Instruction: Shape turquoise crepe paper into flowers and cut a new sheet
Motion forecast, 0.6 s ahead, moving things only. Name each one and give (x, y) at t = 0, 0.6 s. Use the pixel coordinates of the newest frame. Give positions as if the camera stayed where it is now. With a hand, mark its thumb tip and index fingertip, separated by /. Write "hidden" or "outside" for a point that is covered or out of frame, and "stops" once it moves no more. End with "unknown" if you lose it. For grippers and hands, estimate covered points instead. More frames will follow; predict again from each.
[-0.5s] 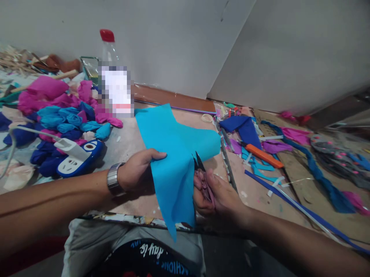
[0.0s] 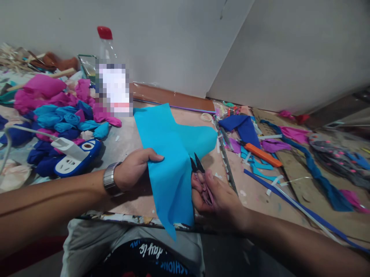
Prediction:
turquoise crepe paper sheet: (171, 158) (162, 151)
pink-handled scissors: (202, 178) (188, 164)
left hand: (164, 158)/(178, 160) (157, 148)/(185, 154)
right hand: (204, 167)/(197, 194) (187, 148)/(181, 171)

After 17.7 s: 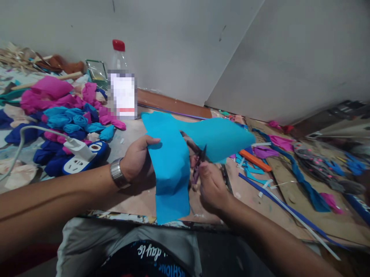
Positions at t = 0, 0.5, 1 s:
pink-handled scissors: (198, 163) (189, 159) (194, 167)
left hand: (164, 137)/(183, 139) (165, 143)/(178, 139) (172, 140)/(177, 137)
right hand: (200, 161)/(188, 169) (186, 170)/(176, 162) (195, 157)/(185, 172)

